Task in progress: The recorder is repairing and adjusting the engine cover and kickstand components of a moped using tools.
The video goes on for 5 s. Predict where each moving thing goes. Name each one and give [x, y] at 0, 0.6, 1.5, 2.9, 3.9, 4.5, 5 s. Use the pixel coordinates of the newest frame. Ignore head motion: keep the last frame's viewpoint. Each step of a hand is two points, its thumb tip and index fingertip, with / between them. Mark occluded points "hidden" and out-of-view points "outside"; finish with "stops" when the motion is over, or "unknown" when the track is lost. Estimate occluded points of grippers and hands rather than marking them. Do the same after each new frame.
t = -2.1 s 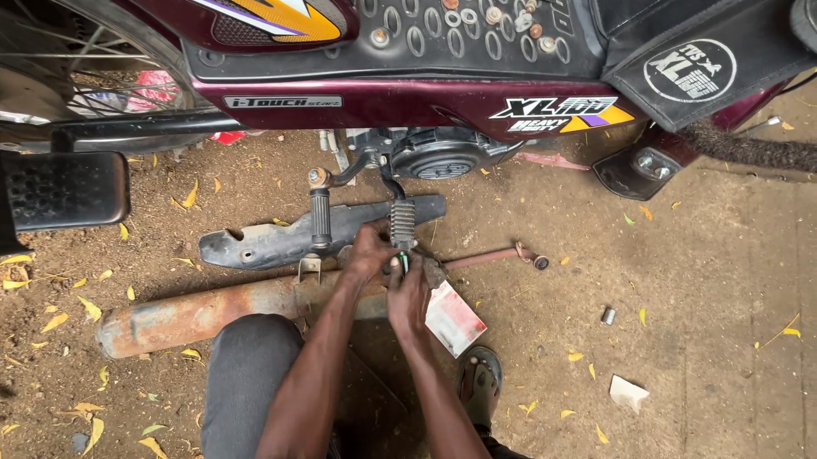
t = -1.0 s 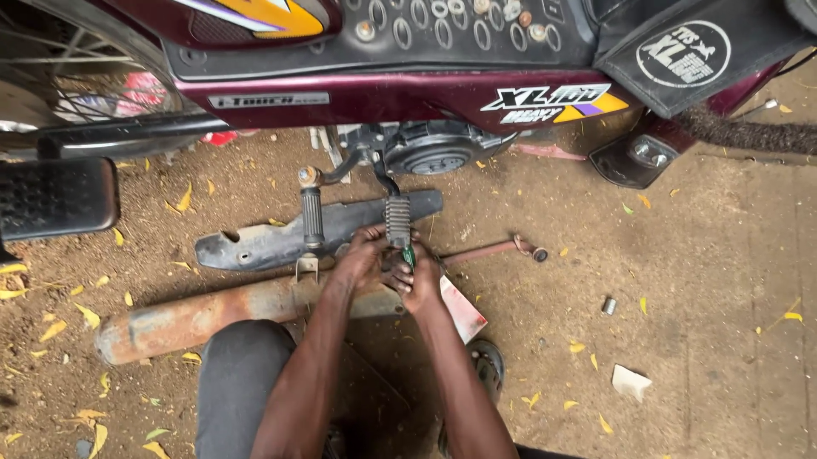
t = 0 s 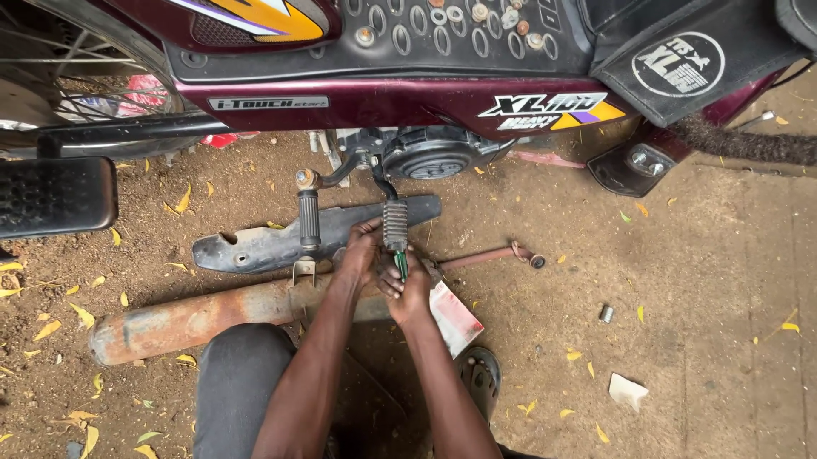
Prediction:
green and yellow screwdriver: [400, 259] [399, 255] [403, 247] [442, 237] [466, 218] stops
left hand: [388, 227]/[396, 221] [388, 226]/[396, 218] [390, 224]/[397, 213] [435, 219]/[439, 215] [458, 212]/[464, 194] [467, 208]/[475, 200] [469, 207]/[477, 202]
right hand: [413, 250]/[401, 249] [406, 253]/[405, 254] [413, 250]/[404, 251] [450, 264]/[452, 260] [475, 246]/[479, 244] [469, 241]/[468, 243] [478, 236]/[479, 237]

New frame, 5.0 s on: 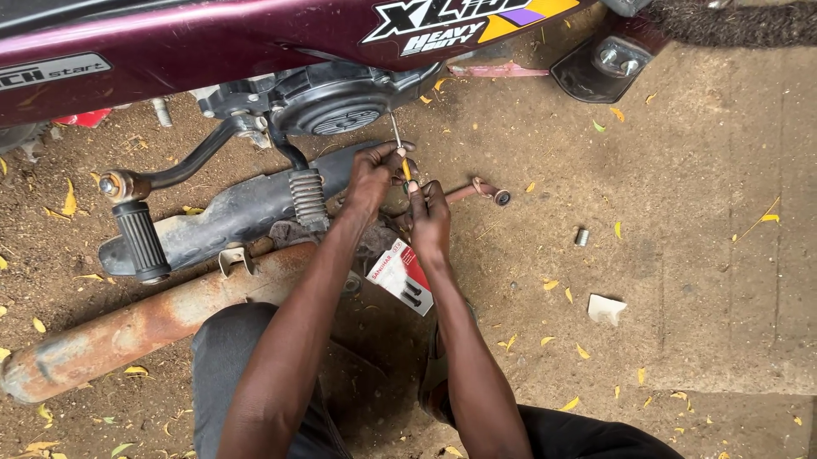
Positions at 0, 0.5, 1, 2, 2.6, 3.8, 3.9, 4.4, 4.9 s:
green and yellow screwdriver: [406, 168] [402, 170] [426, 163] [423, 155] [416, 158] [348, 173] [343, 170] [337, 199] [346, 204]
left hand: [402, 155]/[411, 147] [400, 157]/[412, 151] [418, 147]/[436, 137] [413, 132]/[432, 127] [412, 132]/[428, 125] [332, 151]/[350, 156] [328, 150]/[348, 153] [277, 119]/[305, 129] [299, 133]/[320, 147]
right hand: [415, 188]/[419, 188] [413, 190]/[409, 193] [431, 202]/[444, 197] [430, 192]/[436, 195] [433, 189]/[410, 204] [363, 210]/[367, 216] [360, 212]/[360, 215] [352, 233]/[353, 219] [358, 235]/[357, 222]

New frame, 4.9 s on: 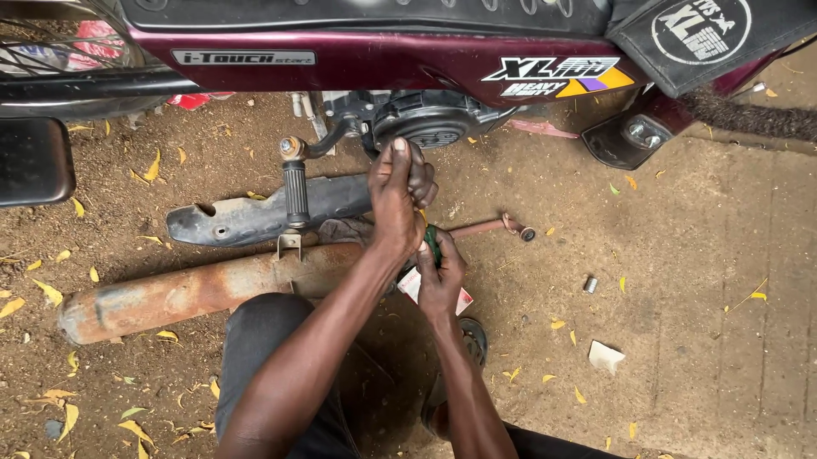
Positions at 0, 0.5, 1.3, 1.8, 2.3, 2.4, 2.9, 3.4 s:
green and yellow screwdriver: [421, 213] [414, 191] [410, 193] [411, 195] [408, 198] [408, 198] [455, 204] [470, 183]
left hand: [400, 148]/[417, 161] [397, 148]/[421, 138] [401, 146]/[426, 142] [401, 146]/[428, 142] [402, 151]/[425, 149] [401, 151]/[424, 150] [453, 180]/[471, 179] [470, 188]/[482, 195]
right hand: [423, 243]/[420, 232] [423, 226]/[434, 215] [413, 230]/[425, 217] [412, 228]/[423, 217] [406, 226]/[420, 220] [408, 226]/[420, 220] [448, 231]/[456, 228] [485, 248]/[476, 244]

